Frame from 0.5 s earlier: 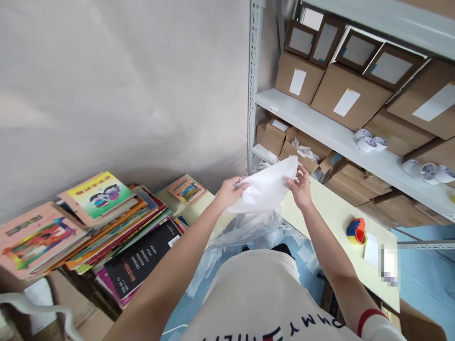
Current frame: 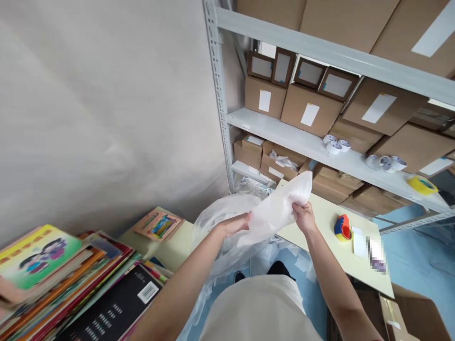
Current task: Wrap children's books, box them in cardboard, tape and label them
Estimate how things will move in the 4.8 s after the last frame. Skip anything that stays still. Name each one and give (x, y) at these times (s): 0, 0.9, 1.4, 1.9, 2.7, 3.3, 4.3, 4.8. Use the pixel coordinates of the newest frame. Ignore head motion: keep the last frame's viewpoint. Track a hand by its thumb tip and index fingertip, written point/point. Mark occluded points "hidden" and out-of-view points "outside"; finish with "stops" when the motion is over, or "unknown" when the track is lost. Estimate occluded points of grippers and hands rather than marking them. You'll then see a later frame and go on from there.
white translucent foam wrapping sheet: (274, 210) (321, 217) (308, 217) (301, 220) (297, 214) (297, 214) (296, 224) (293, 224)
small blue children's book with cartoon cover: (286, 194) (286, 194) (286, 194) (286, 194) (286, 194) (292, 195) (310, 236) (311, 236)
left hand: (255, 213)/(259, 221) (304, 210)/(305, 200) (286, 206)/(287, 203) (293, 236)/(287, 221) (283, 201)/(275, 200) (290, 196)/(289, 198) (306, 247)/(306, 235) (305, 246)/(308, 236)
right hand: (291, 204)/(288, 203) (337, 208)/(335, 209) (329, 230)/(325, 231) (313, 238)/(318, 228) (294, 208)/(296, 205) (297, 200)/(297, 198) (319, 247)/(322, 240) (316, 243)/(318, 241)

